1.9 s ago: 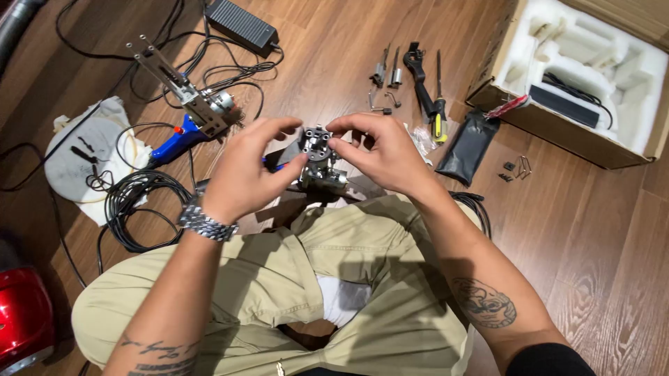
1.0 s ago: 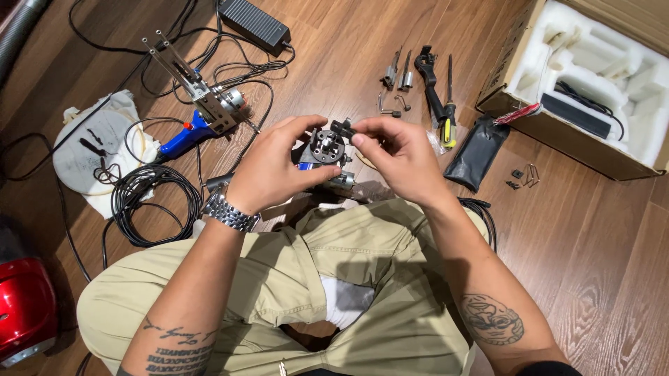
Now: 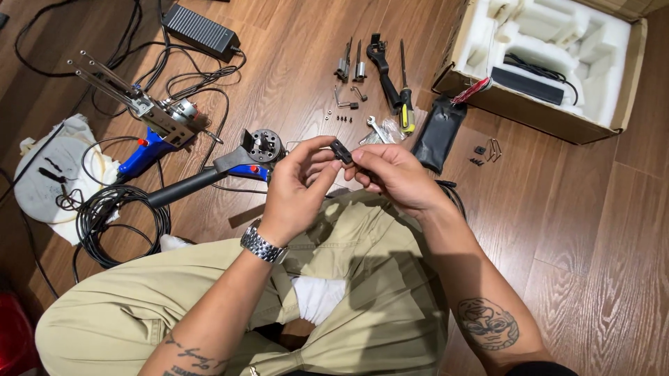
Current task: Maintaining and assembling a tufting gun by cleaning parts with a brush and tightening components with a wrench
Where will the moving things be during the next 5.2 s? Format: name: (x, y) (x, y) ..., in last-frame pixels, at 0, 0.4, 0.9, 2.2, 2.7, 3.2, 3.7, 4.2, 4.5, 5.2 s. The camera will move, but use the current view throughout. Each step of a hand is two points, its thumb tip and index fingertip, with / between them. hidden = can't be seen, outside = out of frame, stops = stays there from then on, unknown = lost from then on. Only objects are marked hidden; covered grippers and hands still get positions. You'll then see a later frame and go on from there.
small black metal block: (342, 151) (341, 155) (339, 156) (422, 154) (494, 176) (486, 182) stops
black handle with round mounting head: (217, 170) (217, 170) (217, 170) (217, 170) (217, 170) (217, 170) (250, 167) (240, 159) (248, 154) (458, 183)
left hand: (336, 167)/(331, 136) (336, 167)/(330, 140) (337, 168)/(330, 141) (368, 157)/(372, 142) (373, 153)/(383, 151) (275, 179)/(268, 163) (247, 182)/(244, 138) (236, 179)/(231, 134) (239, 181)/(229, 118) (455, 202)/(446, 136)
right hand: (358, 153)/(350, 166) (353, 151)/(349, 166) (357, 148)/(351, 162) (427, 158)/(431, 148) (495, 182)/(500, 180) (381, 134)/(382, 125) (265, 177)/(257, 136) (256, 174)/(249, 128) (279, 170)/(274, 109) (474, 169)/(470, 167)

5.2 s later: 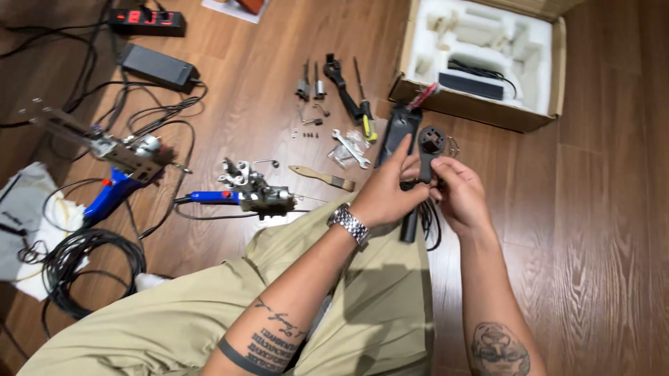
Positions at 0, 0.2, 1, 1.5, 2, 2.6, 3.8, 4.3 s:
tufting gun with blue grip and silver body: (251, 192) (251, 192) (251, 192) (251, 192) (245, 195) (253, 198) (279, 197) (282, 192)
black handle with round mounting head: (422, 175) (465, 181) (478, 189) (464, 193) stops
silver open-end wrench: (350, 148) (350, 148) (350, 148) (350, 148) (350, 148) (350, 148) (354, 151) (321, 165)
left hand: (421, 192)/(405, 135) (403, 176)/(385, 132) (333, 190)/(338, 171) (278, 216)/(281, 214) (244, 204)/(220, 183) (248, 216)/(219, 184) (246, 211)/(243, 197) (246, 210)/(241, 200)
right hand: (435, 162)/(432, 160) (477, 172)/(474, 171) (495, 173)/(497, 172) (348, 141)/(347, 120) (310, 163)/(307, 158) (310, 162)/(308, 158) (357, 155)/(367, 150) (330, 166)/(335, 160)

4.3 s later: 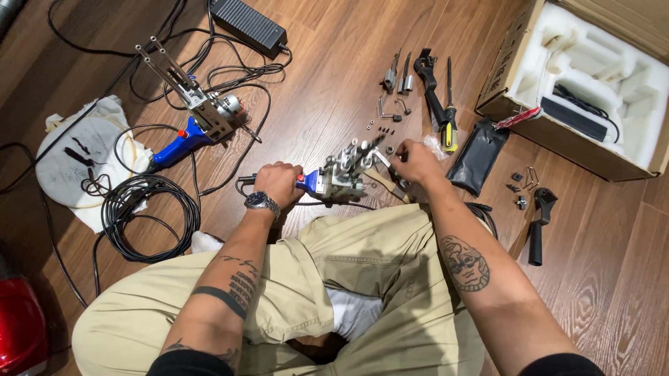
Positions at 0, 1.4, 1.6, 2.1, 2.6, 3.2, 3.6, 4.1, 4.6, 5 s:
tufting gun with blue grip and silver body: (337, 178) (324, 128) (334, 135) (323, 134) (292, 125) (286, 136) (297, 144) (306, 154) (301, 146) (306, 150)
silver open-end wrench: (385, 159) (363, 186) (360, 185) (345, 199) (377, 181) (424, 52) (424, 65) (436, 89) (434, 102) (437, 110)
left hand: (299, 188)/(296, 177) (307, 192)/(286, 168) (308, 191)/(288, 169) (285, 185)/(280, 167) (275, 180)/(256, 183) (277, 188)/(259, 181) (282, 197)/(261, 186) (278, 196)/(257, 193) (269, 189)/(264, 165) (286, 194)/(269, 171)
right hand: (395, 162)/(399, 157) (321, 194)/(338, 178) (318, 180)/(335, 180) (307, 201)/(319, 196) (366, 192)/(367, 173) (429, 64)/(427, 53) (423, 77)/(422, 72) (433, 88)/(430, 85) (437, 77)/(452, 112) (441, 82)/(456, 121)

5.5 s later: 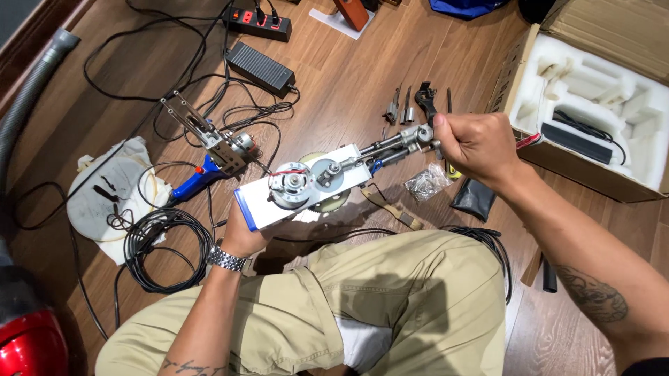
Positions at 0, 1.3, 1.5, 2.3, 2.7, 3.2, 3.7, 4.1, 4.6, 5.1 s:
tufting gun with blue grip and silver body: (314, 180) (328, 195) (328, 192) (337, 199) (338, 199) (306, 166) (306, 168) (308, 175) (329, 198) (326, 189)
silver open-end wrench: (436, 144) (442, 115) (429, 125) (408, 136) (401, 144) (428, 126) (425, 134) (437, 140) (445, 114) (429, 139)
left hand: (299, 220)/(290, 192) (284, 201)/(281, 193) (284, 200)/(279, 190) (288, 199)/(283, 193) (292, 199)/(287, 193) (273, 196)/(262, 197) (274, 197)/(262, 194) (275, 200)/(263, 195) (284, 212)/(273, 211) (284, 201)/(277, 204)
right hand: (440, 114)/(465, 148) (421, 132)/(431, 139) (421, 143)/(419, 142) (411, 146)/(408, 151) (408, 157)/(415, 157) (432, 138)/(423, 122) (420, 144)/(413, 125) (430, 147)/(419, 130) (420, 147)/(415, 145) (415, 159)/(427, 167)

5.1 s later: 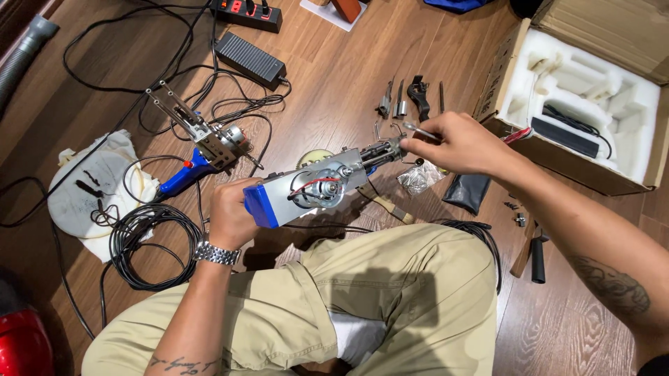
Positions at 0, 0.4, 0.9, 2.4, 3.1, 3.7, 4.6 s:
tufting gun with blue grip and silver body: (319, 183) (322, 186) (319, 184) (311, 174) (293, 158) (296, 158) (300, 161)
silver open-end wrench: (422, 132) (416, 127) (416, 121) (403, 114) (395, 96) (394, 94) (390, 103)
right hand: (408, 152)/(421, 160) (406, 151)/(412, 147) (405, 141)/(410, 148) (398, 142)/(401, 135) (389, 119)/(388, 115) (391, 116)/(388, 110) (394, 121)/(383, 115)

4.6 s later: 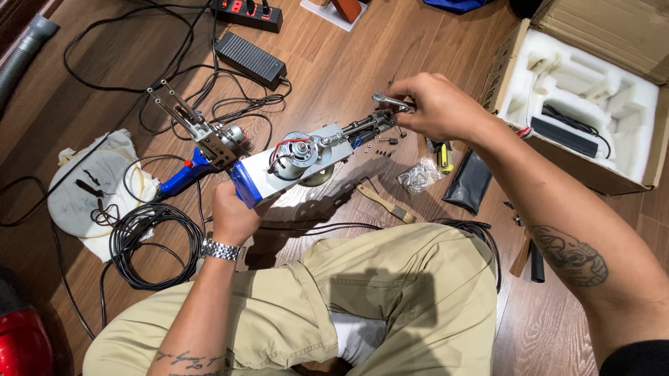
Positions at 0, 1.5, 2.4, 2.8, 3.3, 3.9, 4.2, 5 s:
tufting gun with blue grip and silver body: (303, 159) (363, 177) (363, 181) (365, 180) (347, 167) (342, 170) stops
silver open-end wrench: (394, 101) (512, 199) (507, 160) (510, 160) (467, 221) (525, 140) (602, 146) (532, 206)
small metal spacer: hidden hidden hidden hidden hidden (499, 136) (573, 142) (525, 207)
left hand: (276, 190)/(261, 202) (344, 207)/(334, 183) (338, 211)/(329, 194) (341, 206)/(333, 193) (337, 195)/(323, 173) (329, 201)/(314, 174) stops
right hand: (399, 119)/(387, 113) (504, 210)/(505, 204) (480, 172)/(480, 158) (498, 167)/(490, 151) (456, 226)/(451, 211) (489, 142)/(489, 132) (554, 145)/(558, 142) (523, 219)/(529, 215)

